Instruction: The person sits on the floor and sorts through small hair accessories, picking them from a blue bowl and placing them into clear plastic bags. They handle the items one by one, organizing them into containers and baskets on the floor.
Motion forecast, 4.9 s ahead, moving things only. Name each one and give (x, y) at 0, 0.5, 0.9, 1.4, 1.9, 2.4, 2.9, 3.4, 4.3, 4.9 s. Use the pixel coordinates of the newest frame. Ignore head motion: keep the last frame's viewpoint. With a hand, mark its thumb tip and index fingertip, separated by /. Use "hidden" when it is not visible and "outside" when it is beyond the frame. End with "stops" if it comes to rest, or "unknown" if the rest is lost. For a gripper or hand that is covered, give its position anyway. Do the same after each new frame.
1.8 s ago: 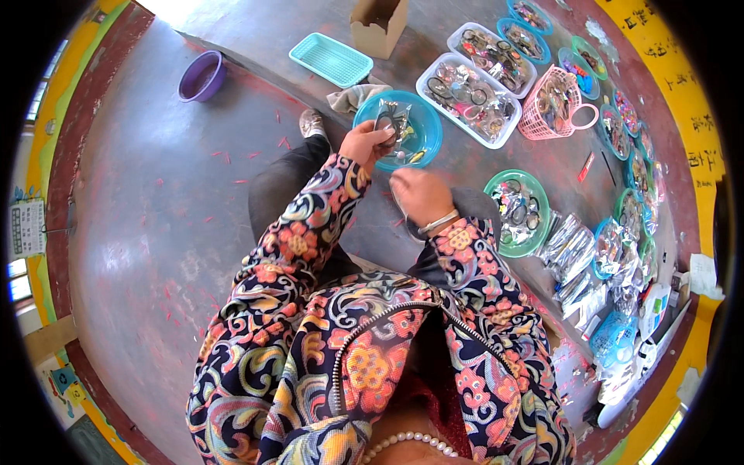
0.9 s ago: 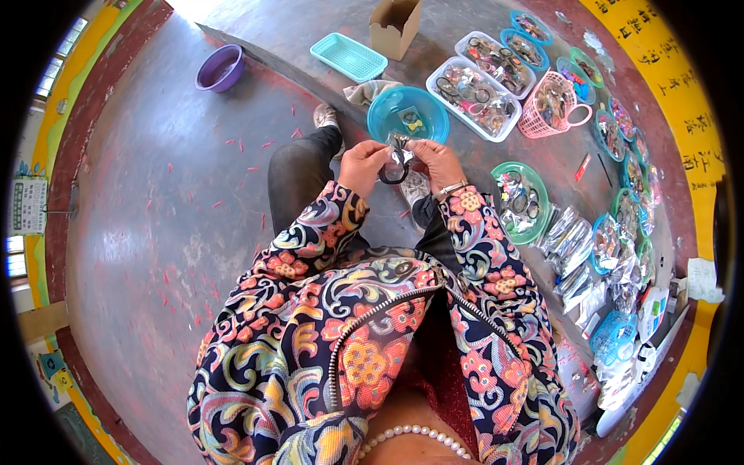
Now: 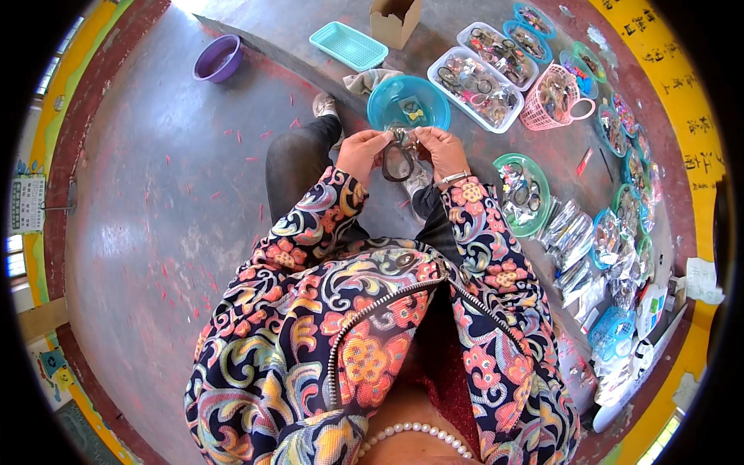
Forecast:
bagged black hair tie: (399, 156) (390, 139) (387, 131) (385, 131) (400, 145) (405, 150) (402, 155) (403, 153) (400, 153) (381, 137)
left hand: (387, 133)/(389, 137) (371, 122)/(379, 128) (384, 131)/(387, 135) (379, 132)/(383, 137) (394, 144)/(396, 148) (400, 147)/(404, 153) (392, 136)/(393, 137) (388, 133)/(393, 136) (375, 122)/(384, 129) (372, 125)/(382, 126)
right hand: (419, 129)/(413, 137) (403, 147)/(401, 153) (407, 145)/(405, 146) (406, 144)/(403, 150) (420, 127)/(414, 127) (427, 127)/(421, 130) (422, 129)/(415, 134) (423, 128)/(417, 132) (420, 130)/(414, 133) (406, 150)/(402, 140)

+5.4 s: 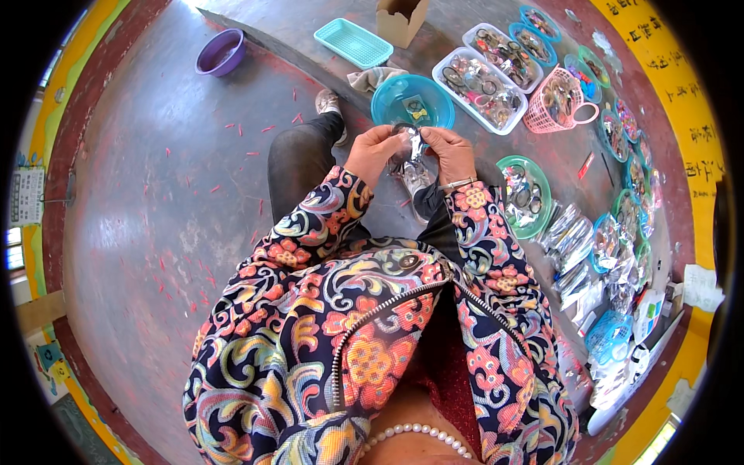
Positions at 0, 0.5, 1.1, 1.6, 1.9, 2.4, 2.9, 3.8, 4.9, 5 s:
bagged black hair tie: (405, 149) (411, 148) (450, 124) (551, 228) (535, 201) hidden hidden hidden hidden hidden
left hand: (402, 136)/(408, 136) (405, 137)/(412, 140) (395, 124)/(404, 124) (374, 150)/(379, 154) (370, 152)/(374, 157) (380, 153)/(384, 157) (392, 125)/(391, 123) (419, 155)/(419, 139) stops
right hand: (427, 131)/(422, 131) (435, 130)/(431, 130) (467, 146)/(464, 142) (552, 236)/(554, 232) (544, 219)/(545, 215) (534, 182)/(533, 176) (387, 224)/(386, 221) (377, 229)/(377, 226) stops

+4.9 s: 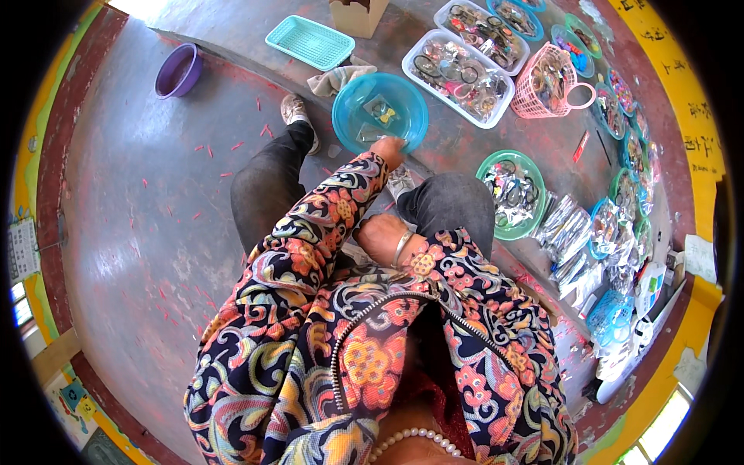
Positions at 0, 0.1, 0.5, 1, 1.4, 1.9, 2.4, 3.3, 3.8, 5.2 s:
bagged hair tie with yellow wedge: (402, 143) (403, 142) (409, 139) (405, 127) (376, 128) (398, 160) (396, 161) (400, 178) (395, 177) (532, 186)
left hand: (400, 157)/(402, 146) (402, 154)/(404, 143) (408, 153)/(411, 143) (390, 118)/(393, 118) (347, 128)/(355, 123) (377, 155)/(384, 148) (381, 166)/(391, 157) (391, 178)/(395, 172) (387, 181)/(391, 178) (357, 166)/(363, 171)
right hand: (366, 243)/(367, 241) (367, 242)/(368, 241) (365, 239)/(366, 238) (370, 221)/(372, 217) (406, 150)/(397, 150) (420, 146)/(413, 144) (425, 141)/(412, 148) (410, 154)/(405, 153) (429, 142)/(424, 144) (543, 189)/(541, 189)

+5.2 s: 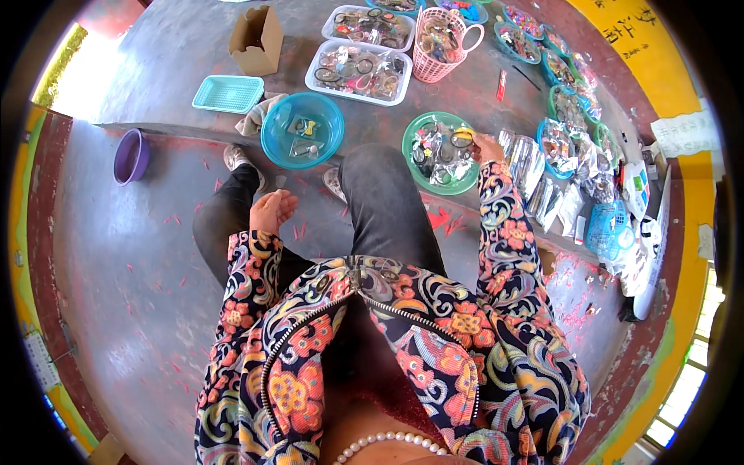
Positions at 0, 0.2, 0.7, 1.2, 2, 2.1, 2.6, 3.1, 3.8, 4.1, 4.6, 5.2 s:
bagged hair tie with yellow wedge: (462, 138) (447, 131) stops
bagged hair tie with pink ball: (305, 149) (305, 149) (305, 149) (305, 149) (305, 149) (305, 149) (311, 141) (258, 120) (268, 199) (277, 206) (281, 214) (290, 216)
left hand: (277, 191)/(287, 193) (278, 191)/(286, 194) (283, 193)/(290, 195) (279, 156)/(280, 155) (300, 156)/(290, 159) (304, 159)/(295, 160) (309, 155)/(302, 155) (281, 143)/(276, 140) (291, 181)/(299, 177) (295, 184)/(303, 179) (302, 191)/(307, 187) (308, 196)/(314, 193)
right hand: (474, 136)/(473, 138) (473, 135)/(473, 135) (443, 136)/(441, 124) (299, 224)/(295, 221) (307, 230)/(307, 229) (309, 231)/(309, 230) (310, 232)/(311, 231) (301, 148)/(305, 135) (300, 163)/(292, 169) (306, 162)/(298, 168) (299, 174)/(297, 169) (312, 151)/(312, 155)

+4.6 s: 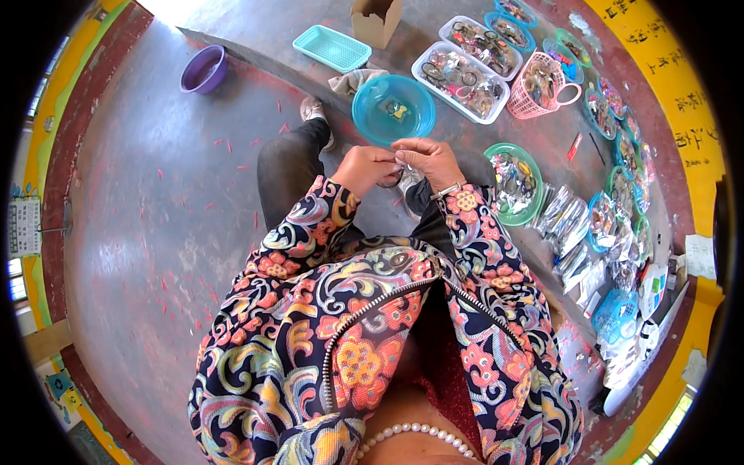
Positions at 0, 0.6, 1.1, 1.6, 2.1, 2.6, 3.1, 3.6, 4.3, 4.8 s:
bagged hair tie with pink ball: (401, 173) (405, 179) (394, 157) (402, 155) (399, 158) (399, 161) (403, 164) (386, 148) (458, 116) (527, 194)
left hand: (396, 165)/(399, 163) (399, 172)/(404, 172) (391, 151)/(395, 153) (400, 160)/(401, 167) (387, 143)/(389, 149) (389, 145)/(391, 146) (393, 149)/(396, 153) (374, 136)/(378, 141) (368, 138)/(375, 140) (366, 156)/(371, 158)
right hand: (403, 149)/(400, 144) (420, 134)/(416, 138) (403, 150)/(398, 146) (408, 145)/(406, 145) (407, 143)/(402, 144) (410, 138)/(405, 142) (414, 137)/(410, 140) (404, 146)/(401, 150) (468, 139)/(464, 138) (531, 200)/(526, 198)

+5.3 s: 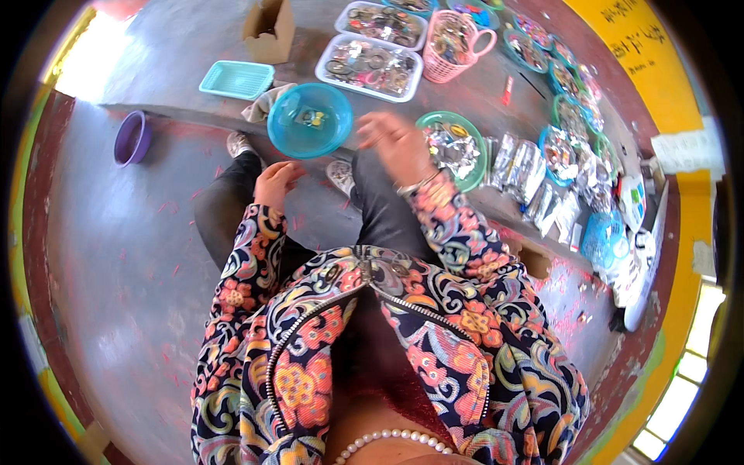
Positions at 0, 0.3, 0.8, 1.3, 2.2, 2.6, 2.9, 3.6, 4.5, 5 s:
bagged hair tie with yellow bow: (310, 117) (310, 117) (310, 117) (312, 119) (297, 109) (300, 167) (316, 180) (318, 181) (325, 193) (300, 173)
left hand: (292, 164)/(298, 163) (288, 141)/(291, 141) (304, 131)/(308, 122) (308, 127)/(312, 112) (293, 111)/(300, 109) (293, 170)/(300, 166) (303, 177)/(311, 175) (306, 177)/(311, 179) (313, 178)/(318, 181) (283, 161)/(292, 168)
right hand: (375, 135)/(366, 130) (318, 237)/(319, 233) (326, 234)/(324, 232) (323, 232)/(320, 228) (301, 196)/(305, 196) (310, 158)/(313, 151) (317, 170)/(313, 167) (322, 167)/(321, 166) (322, 170)/(323, 172) (330, 151)/(332, 158)

